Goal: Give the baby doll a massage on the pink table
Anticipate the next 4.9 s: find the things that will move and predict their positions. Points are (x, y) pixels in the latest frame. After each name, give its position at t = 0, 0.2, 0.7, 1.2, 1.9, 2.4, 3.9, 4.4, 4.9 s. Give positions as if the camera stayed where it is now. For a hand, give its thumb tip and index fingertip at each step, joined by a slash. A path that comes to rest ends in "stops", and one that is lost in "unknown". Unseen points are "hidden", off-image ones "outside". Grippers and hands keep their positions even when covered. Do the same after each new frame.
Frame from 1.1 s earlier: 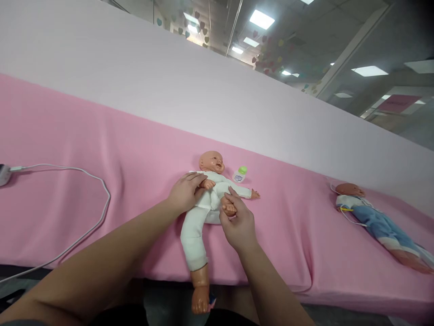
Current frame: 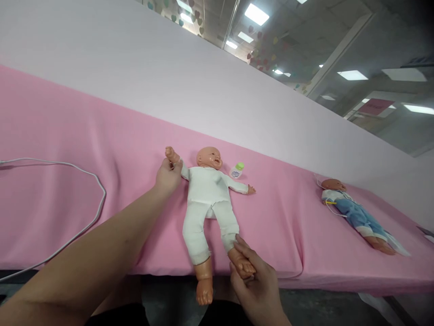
left hand: (181, 161)/(178, 162) (196, 172)/(195, 163) (205, 184)/(206, 174) (177, 161)/(177, 161) (202, 177)/(200, 160) (207, 191)/(207, 171) (199, 170)/(201, 165) (208, 187)/(216, 179) (201, 181)/(202, 166)
right hand: (238, 267)/(236, 243) (240, 245)/(241, 225) (218, 207)/(219, 191) (237, 253)/(237, 229) (237, 258)/(238, 234) (227, 206)/(229, 191) (236, 266)/(241, 242) (225, 212)/(228, 196) (242, 234)/(248, 216)

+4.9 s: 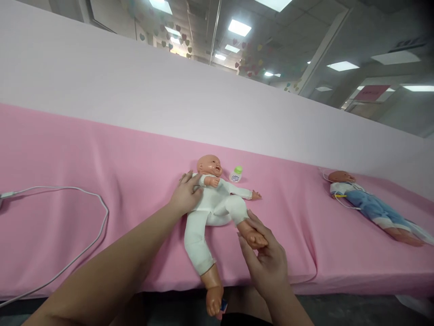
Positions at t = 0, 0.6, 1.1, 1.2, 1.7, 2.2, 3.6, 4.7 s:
left hand: (200, 189)/(200, 174) (181, 174)/(186, 177) (205, 188)/(207, 176) (207, 192)/(210, 179) (207, 192)/(209, 179) (186, 175)/(188, 176) (202, 184)/(199, 174) (211, 195)/(213, 181)
right hand: (243, 239)/(248, 219) (241, 293)/(242, 267) (240, 256)/(244, 232) (235, 245)/(239, 222) (229, 226)/(232, 207) (241, 290)/(243, 263) (245, 264)/(248, 240) (234, 243)/(236, 221)

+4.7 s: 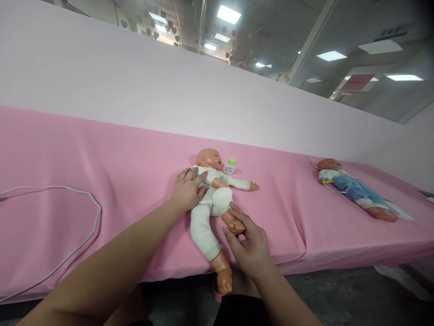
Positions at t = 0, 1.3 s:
right hand: (229, 230)/(231, 209) (241, 273)/(239, 253)

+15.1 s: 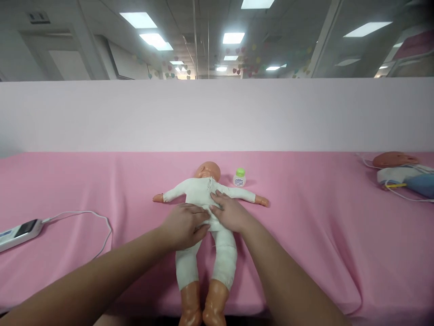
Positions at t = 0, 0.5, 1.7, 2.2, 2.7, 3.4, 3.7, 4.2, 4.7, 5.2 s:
left hand: (207, 229)/(214, 227) (197, 218)/(205, 212) (196, 220)/(204, 211) (199, 217)/(205, 207) (197, 208)/(201, 209) (199, 214)/(204, 210) (201, 219)/(207, 205) (201, 221)/(208, 201) (202, 223)/(208, 199) (204, 222)/(210, 193)
right hand: (210, 206)/(211, 193) (210, 210)/(206, 197) (203, 237)/(201, 215) (203, 229)/(205, 209) (208, 214)/(207, 202) (210, 215)/(206, 207) (209, 218)/(208, 203) (208, 221)/(207, 199) (209, 223)/(208, 196) (211, 221)/(212, 192)

